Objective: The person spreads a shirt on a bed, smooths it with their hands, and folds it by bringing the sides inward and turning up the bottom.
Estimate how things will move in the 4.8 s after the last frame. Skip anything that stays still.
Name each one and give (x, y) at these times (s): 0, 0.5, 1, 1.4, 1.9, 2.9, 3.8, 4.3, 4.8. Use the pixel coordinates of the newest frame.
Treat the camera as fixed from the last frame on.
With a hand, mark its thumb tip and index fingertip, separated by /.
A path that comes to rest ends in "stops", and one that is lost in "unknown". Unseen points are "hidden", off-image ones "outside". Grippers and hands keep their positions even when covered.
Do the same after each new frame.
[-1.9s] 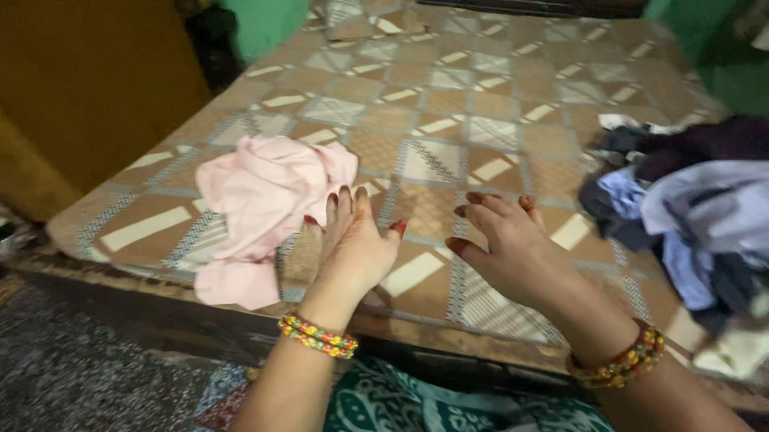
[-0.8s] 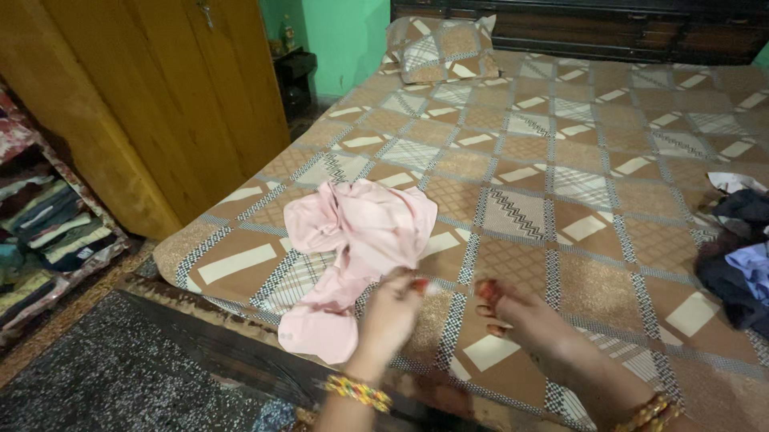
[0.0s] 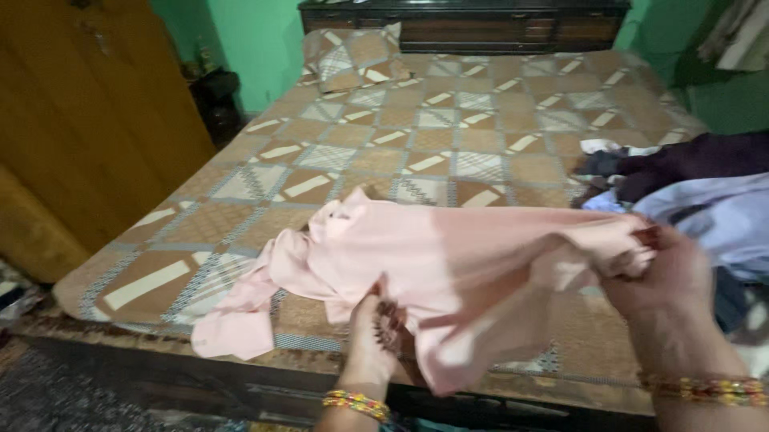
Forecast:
pale pink shirt: (415, 264) (467, 298) (440, 301) (435, 304) (430, 302) (470, 294) (458, 291) (388, 226) (375, 208)
left hand: (378, 289)/(387, 285) (416, 317)/(397, 305) (435, 338)/(439, 337) (433, 332)/(431, 336) (443, 321)/(440, 322) (378, 261)/(405, 270) (361, 225)/(367, 226) (211, 109)/(215, 117) outside
right hand: (650, 216)/(641, 215) (721, 218)/(707, 207) (575, 282)/(579, 268) (506, 310)/(504, 290) (488, 356)/(491, 344) (561, 242)/(558, 264) (581, 295)/(592, 276) (502, 230)/(501, 215) (480, 221)/(467, 217)

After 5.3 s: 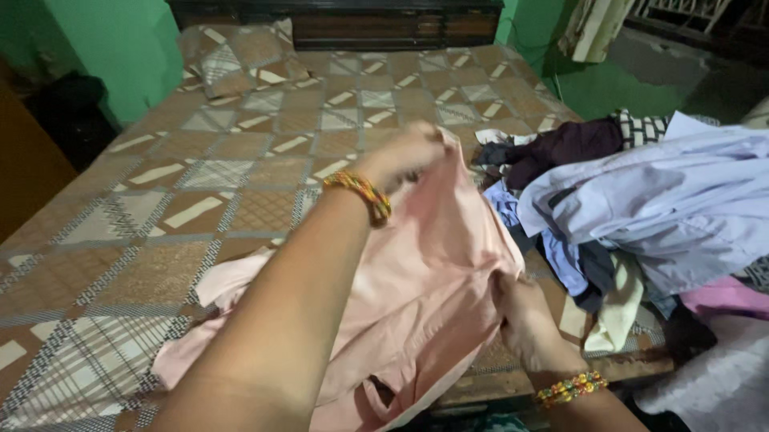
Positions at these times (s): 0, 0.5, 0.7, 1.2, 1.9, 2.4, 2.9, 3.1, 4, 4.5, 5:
pale pink shirt: (402, 300) (367, 280) (362, 300) (354, 304) (358, 305) (349, 298) (360, 291) (360, 301) (360, 302) (371, 299) (378, 291)
left hand: (441, 152)/(448, 148) (422, 303)/(424, 304) (410, 330)/(417, 324) (434, 355)/(425, 339) (417, 350)/(416, 346) (408, 337)/(400, 331) (312, 325)/(311, 306) (332, 305)/(330, 277) (337, 349)/(323, 366) (361, 355)/(369, 368) (323, 328)/(329, 323)
right hand: (497, 272)/(489, 266) (454, 340)/(457, 340) (460, 305)/(456, 308) (492, 282)/(488, 284) (477, 305)/(471, 290) (449, 322)/(435, 309) (508, 263)/(497, 259) (455, 304)/(452, 277) (545, 241)/(555, 244) (556, 232)/(546, 216) (588, 221)/(562, 218)

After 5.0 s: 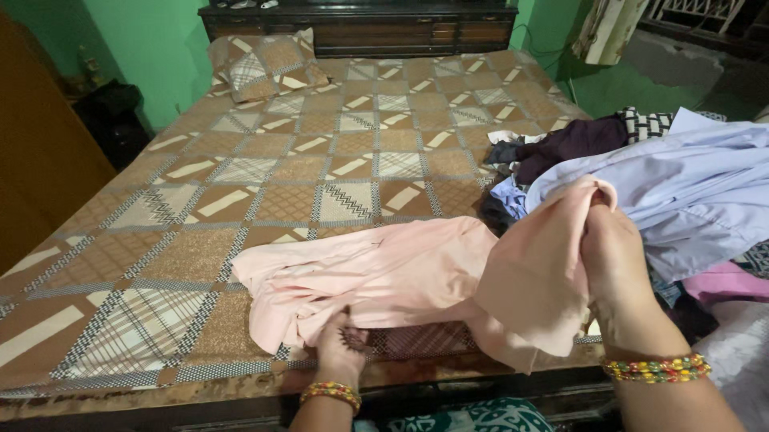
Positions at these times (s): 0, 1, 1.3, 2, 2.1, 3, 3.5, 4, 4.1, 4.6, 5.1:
pale pink shirt: (396, 276) (382, 287) (376, 290) (371, 292) (371, 290) (371, 183) (336, 147) (354, 257) (354, 258) (358, 266) (362, 265)
left hand: (345, 314)/(350, 310) (236, 299)/(248, 283) (242, 308)/(257, 290) (236, 312)/(251, 296) (230, 316)/(242, 299) (240, 127)/(241, 122) (204, 152)/(195, 133) (235, 330)/(242, 326) (229, 332)/(234, 329) (207, 354)/(196, 358) (340, 316)/(319, 293)
right hand: (589, 207)/(566, 205) (523, 252)/(514, 249) (492, 282)/(490, 277) (462, 334)/(458, 310) (462, 344)/(455, 315) (501, 131)/(509, 121) (531, 155)/(540, 146) (514, 311)/(515, 310) (512, 314)/(509, 309) (543, 358)/(506, 327) (519, 327)/(513, 326)

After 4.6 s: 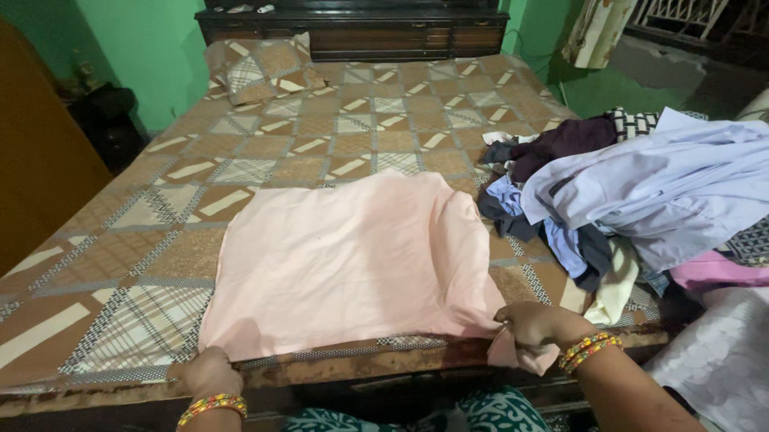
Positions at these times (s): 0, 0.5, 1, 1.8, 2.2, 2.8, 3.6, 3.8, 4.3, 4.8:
pale pink shirt: (358, 264) (363, 261) (359, 263) (359, 251) (362, 250) (367, 255) (369, 249) (370, 259) stops
left hand: (209, 351)/(197, 355) (342, 313)/(320, 290) (386, 324)/(352, 293) (385, 329)/(353, 288) (387, 328)/(354, 288) (394, 312)/(362, 290) (414, 292)/(387, 266) (414, 292)/(387, 265) (411, 291)/(387, 267) (380, 298)/(359, 279)
right hand: (539, 352)/(504, 323) (516, 322)/(510, 322) (511, 297)/(513, 295) (501, 293)/(502, 290) (517, 294)/(527, 298) (506, 292)/(523, 292) (500, 258)/(503, 260) (526, 260)/(531, 261) (416, 280)/(422, 260) (472, 291)/(490, 273)

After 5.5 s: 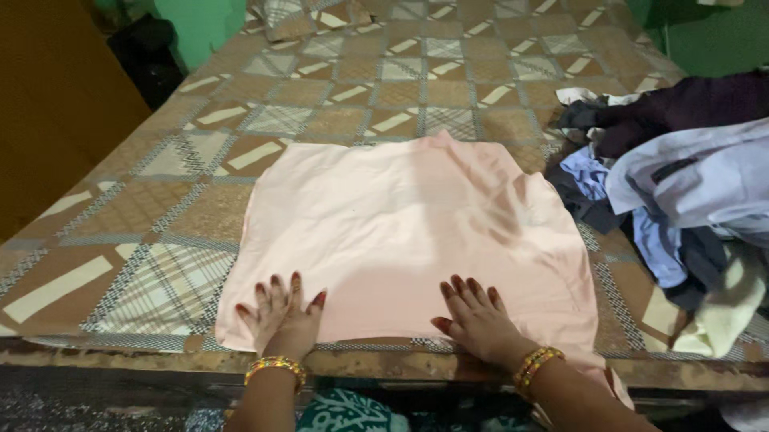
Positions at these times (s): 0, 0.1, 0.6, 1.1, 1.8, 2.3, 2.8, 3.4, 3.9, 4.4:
left hand: (323, 292)/(294, 271) (305, 294)/(276, 275) (257, 282)/(225, 293) (231, 292)/(214, 290) (286, 267)/(265, 249) (298, 274)/(273, 253) (300, 273)/(275, 252) (292, 278)/(270, 258) (345, 294)/(321, 260) (375, 315)/(353, 283)
right hand: (442, 320)/(448, 282) (446, 323)/(451, 284) (451, 322)/(453, 283) (454, 326)/(454, 281) (370, 297)/(371, 279) (317, 274)/(321, 246) (382, 234)/(394, 209) (496, 272)/(520, 254) (418, 309)/(435, 286) (483, 317)/(506, 286)

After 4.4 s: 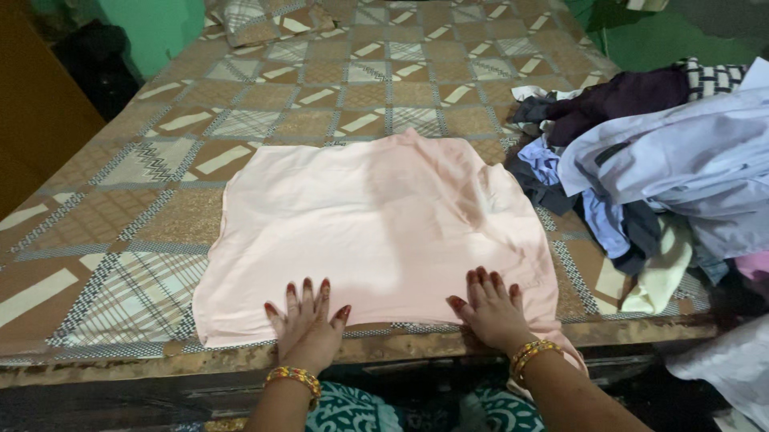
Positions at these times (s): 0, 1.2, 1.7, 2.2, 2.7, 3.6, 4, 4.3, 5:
pale pink shirt: (379, 234) (383, 232) (376, 234) (378, 233) (380, 218) (365, 210) (363, 211) (375, 212) (390, 255)
left hand: (348, 307)/(325, 277) (524, 341)/(521, 350) (554, 334)/(559, 340) (529, 283)/(538, 296) (420, 269)/(425, 250) (428, 265)/(413, 248) (357, 287)/(358, 269) (314, 283)/(313, 276) (271, 352)/(286, 338)
right hand: (453, 301)/(473, 270) (551, 283)/(545, 289) (550, 274)/(542, 271) (557, 269)/(548, 265) (566, 257)/(556, 254) (528, 252)/(538, 244) (536, 247)/(541, 246) (553, 245)/(557, 242) (589, 297)/(589, 276)

